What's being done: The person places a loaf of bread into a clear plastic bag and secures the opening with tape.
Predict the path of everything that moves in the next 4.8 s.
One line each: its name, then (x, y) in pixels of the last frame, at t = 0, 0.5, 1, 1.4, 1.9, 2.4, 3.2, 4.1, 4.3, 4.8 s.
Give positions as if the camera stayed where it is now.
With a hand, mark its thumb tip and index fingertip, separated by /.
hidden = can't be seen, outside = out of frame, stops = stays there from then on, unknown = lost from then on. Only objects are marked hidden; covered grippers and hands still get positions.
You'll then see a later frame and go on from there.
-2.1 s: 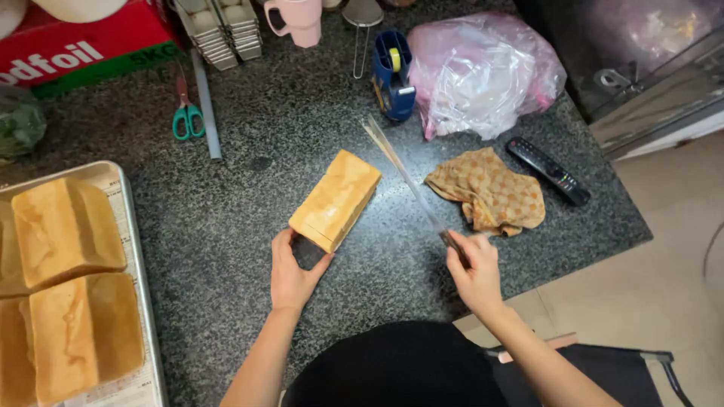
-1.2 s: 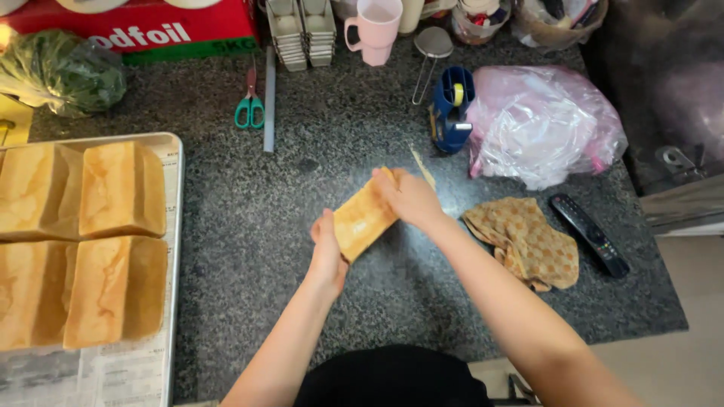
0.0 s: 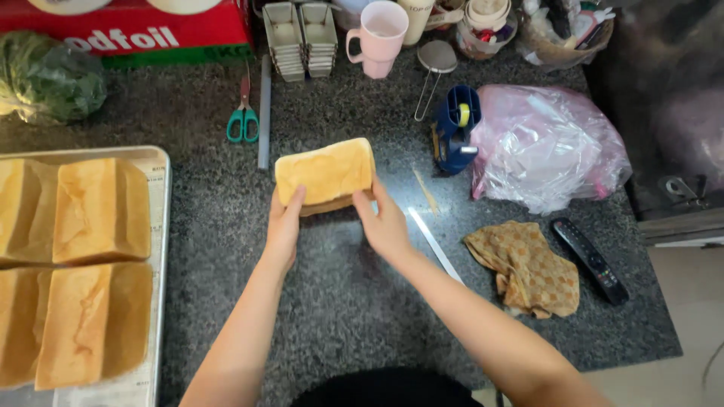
sliced bread loaf: (325, 177) (295, 310) (250, 349) (225, 366) (226, 373) (220, 372) (249, 336) (309, 303) (331, 298) (350, 295)
bread knife with wooden handle: (441, 256) (441, 256) (448, 274) (380, 348) (406, 294) (414, 278) (427, 250) (536, 286) (551, 359) (467, 366)
left hand: (300, 187)/(296, 173) (269, 311)/(298, 285) (233, 358)/(265, 333) (212, 372)/(245, 343) (211, 379)/(244, 349) (206, 380)/(240, 350) (237, 340)/(271, 319) (299, 304)/(333, 294) (322, 299)/(354, 292) (340, 307)/(367, 296)
right hand: (359, 192)/(365, 169) (381, 323)/(377, 302) (467, 309)/(466, 296) (406, 357)/(401, 347) (430, 311)/(424, 303) (340, 374)/(330, 365) (428, 253)/(429, 243) (533, 311)/(536, 302) (549, 386)/(554, 373) (466, 358)/(465, 346)

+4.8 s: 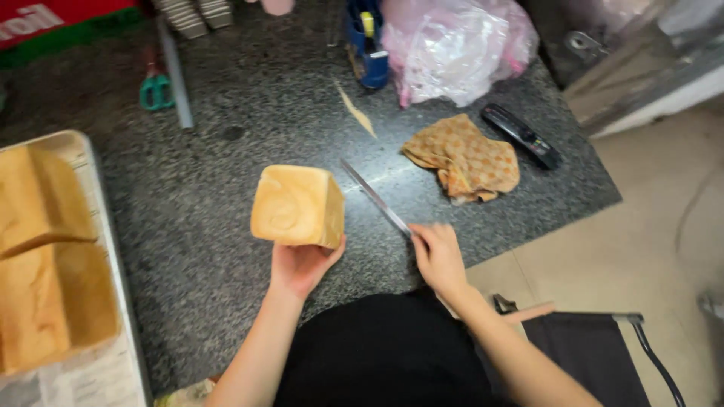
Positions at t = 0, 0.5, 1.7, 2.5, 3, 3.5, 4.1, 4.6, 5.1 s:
sliced bread loaf: (297, 207) (311, 203) (278, 184) (273, 182) (285, 183) (284, 185) (304, 182) stops
bread knife with wooden handle: (396, 219) (394, 175) stops
left hand: (289, 218)/(314, 205) (291, 216)/(311, 205) (260, 169)/(299, 167) (258, 183)/(299, 183) (265, 225)/(311, 220) (262, 217)/(294, 186) (214, 159)/(227, 151) (267, 94)/(327, 92) (267, 131)/(294, 118)
right hand: (417, 238)/(414, 228) (346, 171)/(316, 181) (331, 153)/(302, 176) (330, 158)/(301, 178) (328, 124)/(315, 139) (307, 142)/(297, 164) (401, 105)/(383, 117) (333, 112)/(320, 99) (442, 87)/(447, 80)

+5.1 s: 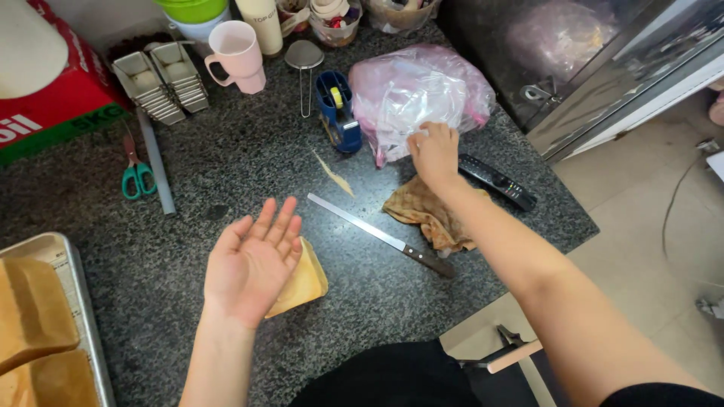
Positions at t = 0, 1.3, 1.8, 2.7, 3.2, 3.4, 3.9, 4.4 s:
clear plastic bag: (417, 110) (444, 102) hidden hidden (398, 135) (359, 147) (339, 196) (324, 213)
stack of clear plastic bags: (417, 115) (441, 122) hidden hidden (484, 135) stops
left hand: (246, 218)/(271, 201) (308, 235)/(330, 223) (361, 209)/(384, 203) (360, 209)/(382, 201) (336, 187)/(360, 180) (295, 200)/(308, 189) (236, 217)/(243, 212) (267, 245)/(285, 230)
right hand: (410, 142)/(414, 134) (455, 45)/(455, 42) unknown

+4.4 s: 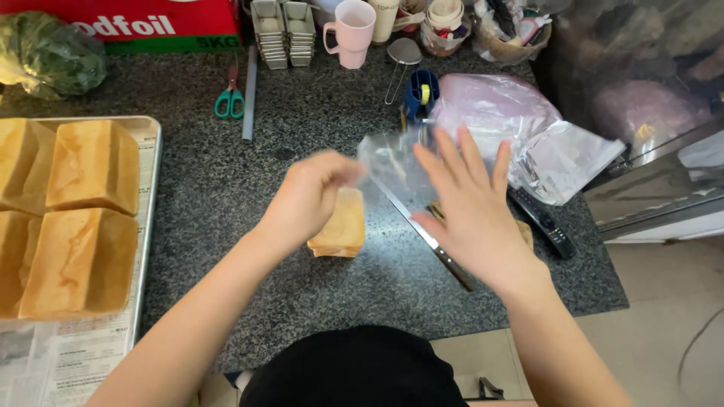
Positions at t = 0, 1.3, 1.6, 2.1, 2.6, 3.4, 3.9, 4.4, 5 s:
clear plastic bag: (398, 175) (407, 198) (394, 175) (357, 68) (334, 103) (326, 138) (315, 172) (325, 216) (333, 232)
left hand: (341, 183)/(361, 176) (362, 217)/(353, 183) (382, 197)/(368, 189) (294, 122)/(318, 94) (284, 174)/(296, 156) (289, 229)/(298, 228) (301, 249)/(311, 251) (310, 237)/(316, 238) (295, 219)/(300, 206)
right hand: (417, 210)/(430, 149) (469, 227)/(482, 223) (571, 61)/(544, 119) (419, 102)/(411, 94) (384, 160)/(366, 160) (378, 233)/(368, 218) (371, 243)/(363, 231) (369, 230)/(369, 221) (375, 223)/(370, 216)

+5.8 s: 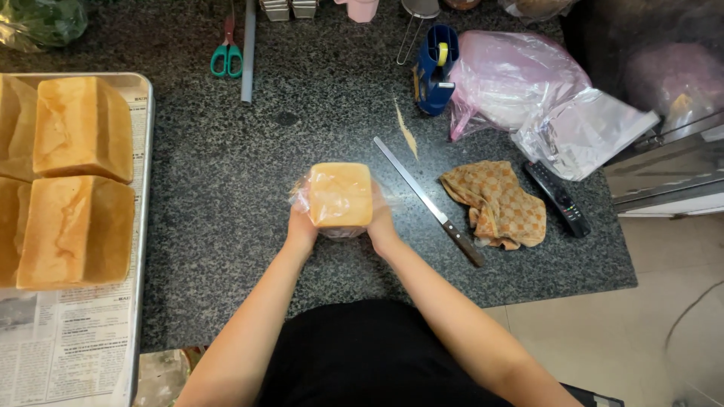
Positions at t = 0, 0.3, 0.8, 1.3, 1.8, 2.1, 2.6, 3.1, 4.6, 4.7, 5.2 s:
sliced bread loaf: (340, 198) (340, 199) (339, 196) (343, 198) (343, 203) (344, 196) (328, 156) (333, 164) (327, 238) (322, 243) (327, 239)
clear plastic bag: (339, 199) (339, 199) (339, 197) (342, 200) (342, 203) (342, 199) (329, 166) (334, 172) (327, 227) (318, 236) (315, 232)
left hand: (321, 193)/(322, 181) (314, 195)/(317, 185) (289, 182)/(289, 167) (306, 195)/(311, 175) (304, 200)/(320, 188) (309, 196)/(325, 189) (320, 195)/(320, 188) (324, 229)/(318, 208) (291, 160)/(293, 151) (302, 143)/(298, 132) (347, 267)/(302, 228)
right hand: (361, 189)/(357, 175) (349, 195)/(349, 176) (386, 181)/(377, 172) (372, 193)/(360, 183) (384, 191)/(367, 179) (369, 198)/(356, 189) (369, 185)/(369, 182) (372, 216)/(384, 196) (375, 270)/(355, 205) (363, 276)/(350, 205) (300, 188)/(287, 136)

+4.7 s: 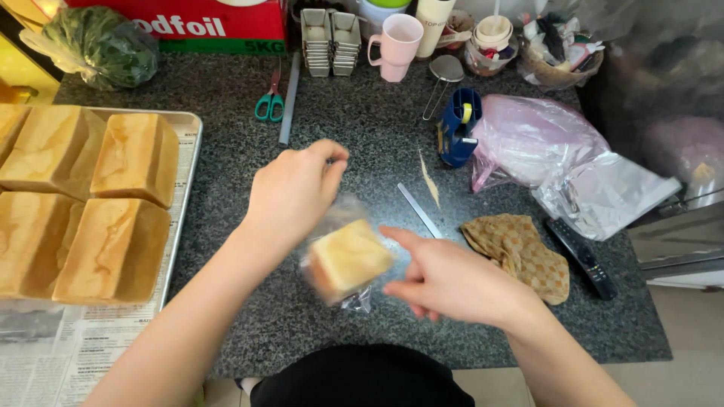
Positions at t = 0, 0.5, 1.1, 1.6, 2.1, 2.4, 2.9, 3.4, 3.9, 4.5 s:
sliced bread loaf: (350, 260) (354, 255) (366, 246) (368, 246) (354, 233) (360, 209) (367, 235) (369, 236) (372, 235) (374, 231)
clear plastic bag: (347, 251) (346, 247) (360, 236) (360, 232) (351, 218) (361, 200) (369, 224) (369, 227) (373, 221) (374, 218)
left hand: (342, 169)/(339, 160) (371, 282)/(334, 243) (355, 252)/(350, 241) (353, 257)/(349, 220) (340, 263)/(328, 254) (307, 219)/(303, 211) (325, 224)/(319, 220) (358, 258)/(301, 200) (355, 231)/(340, 202) (355, 228)/(346, 200)
right hand: (386, 290)/(378, 228) (336, 208)/(329, 163) (348, 185)/(352, 180) (340, 196)/(339, 168) (364, 175)/(367, 172) (424, 192)/(427, 195) (432, 210)/(438, 216) (394, 275)/(441, 214) (384, 238)/(410, 209) (382, 243)/(407, 208)

